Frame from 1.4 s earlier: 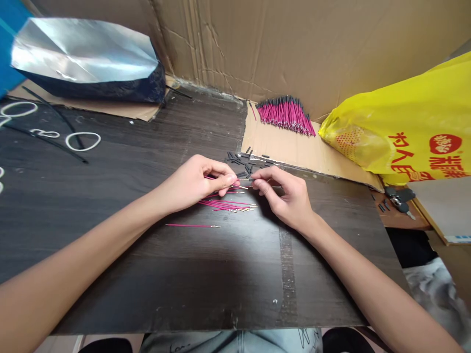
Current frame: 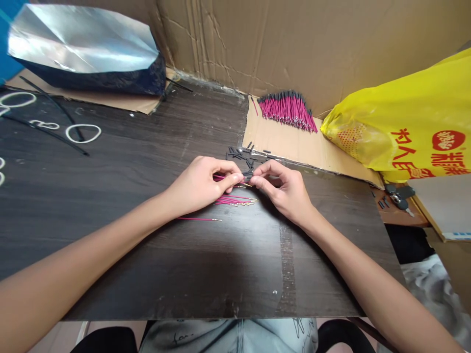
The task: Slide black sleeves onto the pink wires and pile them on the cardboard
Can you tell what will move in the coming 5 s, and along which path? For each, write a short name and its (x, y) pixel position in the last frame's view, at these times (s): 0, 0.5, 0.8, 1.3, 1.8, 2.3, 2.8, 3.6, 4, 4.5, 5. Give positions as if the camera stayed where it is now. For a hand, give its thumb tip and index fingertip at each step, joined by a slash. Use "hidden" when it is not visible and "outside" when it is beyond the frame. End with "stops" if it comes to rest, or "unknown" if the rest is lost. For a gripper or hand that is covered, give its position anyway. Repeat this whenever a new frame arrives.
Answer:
bunch of pink wires: (223, 177) (219, 171) (219, 170) (219, 171) (218, 170) (220, 174) (229, 177) (230, 174) (237, 177) (307, 121) (305, 122)
left hand: (244, 179)/(239, 188) (241, 169)/(236, 182) (239, 166)/(236, 178) (240, 168)/(236, 179) (240, 167)/(234, 180) (241, 173)/(238, 185) (247, 179)/(243, 190) (251, 180)/(249, 191) (250, 174)/(247, 191) (243, 165)/(248, 153) (232, 161)/(239, 163)
right hand: (251, 181)/(253, 181) (259, 172)/(253, 168) (253, 172)/(251, 173) (257, 173)/(257, 178) (259, 173)/(258, 178) (254, 178)/(255, 179) (256, 176)/(259, 170) (258, 173)/(252, 179) (233, 187)/(243, 194) (297, 133)/(294, 144) (304, 113)/(310, 116)

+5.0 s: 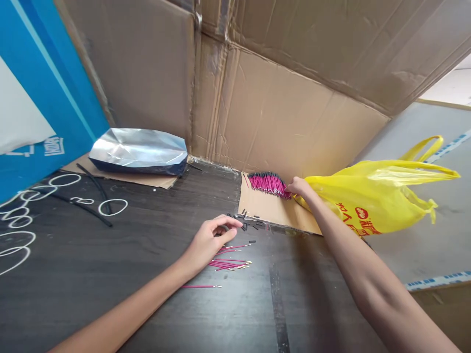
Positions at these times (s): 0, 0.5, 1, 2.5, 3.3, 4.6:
bunch of pink wires: hidden hidden (228, 247) (238, 247) (238, 245) (238, 236)
left hand: (240, 230)/(244, 230) (235, 243)/(236, 241) (222, 243)/(216, 248) (234, 245)/(230, 248) (233, 246)/(228, 247) (240, 236)/(236, 241)
right hand: (284, 186)/(289, 188) (274, 227)/(271, 227) (259, 242)/(259, 245) (260, 243)/(257, 247) (251, 243)/(251, 245) (252, 243)/(249, 245)

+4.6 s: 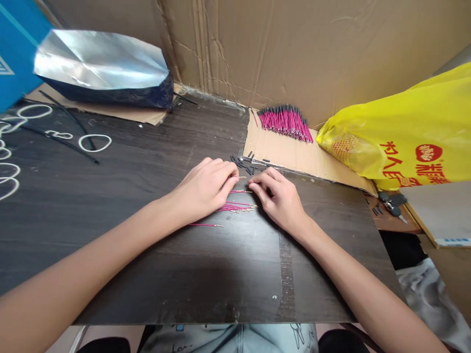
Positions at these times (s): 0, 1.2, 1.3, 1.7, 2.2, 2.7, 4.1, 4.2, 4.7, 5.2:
bunch of pink wires: (235, 178) (233, 178) (233, 180) (234, 179) (227, 182) (229, 185) (242, 191) (241, 191) (237, 188) (230, 176)
left hand: (238, 179)/(235, 184) (236, 174)/(237, 178) (238, 177)/(239, 182) (242, 179)/(241, 184) (242, 182)/(241, 187) (243, 184)/(240, 190) (245, 187)/(244, 189) (245, 188)/(246, 189) (243, 187)/(247, 190) (239, 175)/(242, 179)
right hand: (252, 187)/(249, 189) (243, 191)/(241, 193) (245, 190)/(245, 193) (253, 181)/(251, 184) (259, 181)/(247, 176) (255, 186)/(248, 185) (250, 192)/(251, 199) (252, 190)/(252, 198) (252, 194)/(251, 202) (273, 173)/(273, 171)

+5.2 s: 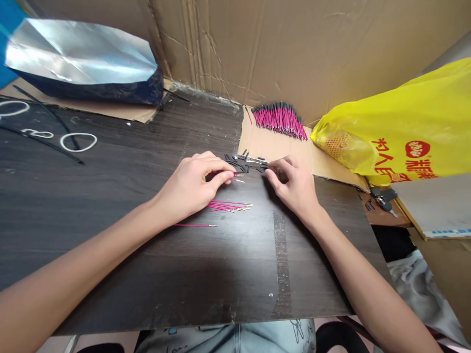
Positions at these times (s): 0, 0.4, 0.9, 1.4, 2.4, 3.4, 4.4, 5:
bunch of pink wires: (224, 176) (224, 180) (221, 180) (222, 182) (221, 185) (222, 186) (216, 178) (217, 178)
left hand: (234, 175)/(237, 179) (238, 180)/(241, 181) (236, 179)/(236, 185) (237, 182)/(236, 187) (238, 184)/(237, 191) (239, 185)/(238, 193) (233, 172)/(232, 183) (235, 175)/(233, 184)
right hand: (268, 172)/(268, 169) (265, 172)/(264, 174) (258, 180)/(255, 182) (258, 180)/(255, 182) (255, 184)/(251, 185) (249, 189)/(254, 185) (256, 177)/(253, 178) (257, 178)/(256, 182)

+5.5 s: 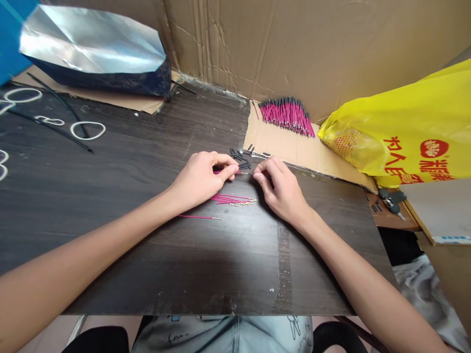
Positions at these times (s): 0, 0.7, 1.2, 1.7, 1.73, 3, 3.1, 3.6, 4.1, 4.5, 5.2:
bunch of pink wires: (223, 172) (229, 173) (233, 178) (234, 177) (235, 177) (242, 179) (243, 178) (248, 176) (261, 167) (308, 116) (266, 191)
left hand: (239, 168)/(237, 177) (246, 174)/(243, 183) (246, 179)/(248, 183) (249, 179)/(248, 185) (249, 180)/(248, 186) (248, 181)/(238, 198) (248, 180)/(237, 198) (251, 184)/(242, 202) (249, 175)/(250, 185) (237, 168)/(247, 168) (249, 185)/(261, 164)
right hand: (258, 174)/(257, 178) (257, 175)/(253, 171) (256, 174)/(251, 176) (256, 173)/(249, 176) (256, 173)/(250, 176) (249, 179)/(248, 183) (249, 179)/(248, 184) (249, 174)/(250, 186) (268, 153)/(263, 163) (302, 110)/(305, 129) (253, 182)/(253, 194)

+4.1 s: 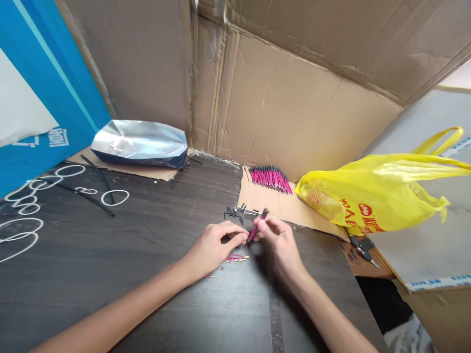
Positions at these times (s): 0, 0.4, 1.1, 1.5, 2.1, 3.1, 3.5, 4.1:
bunch of pink wires: (257, 227) (287, 187) (261, 248) (263, 253) (251, 240) (254, 231) (247, 235) (243, 235)
left hand: (247, 234)/(248, 242) (239, 229)/(246, 227) (248, 243)/(256, 223) (250, 242)/(260, 229) (249, 237)/(253, 236) (248, 231)/(250, 219) (246, 230)/(246, 231) (240, 227)/(239, 232)
right hand: (261, 217)/(258, 223) (282, 184)/(286, 194) (251, 240)/(251, 251) (248, 237)/(250, 251) (247, 235)/(250, 252) (253, 229)/(254, 241) (248, 236)/(249, 248) (244, 239)/(242, 243)

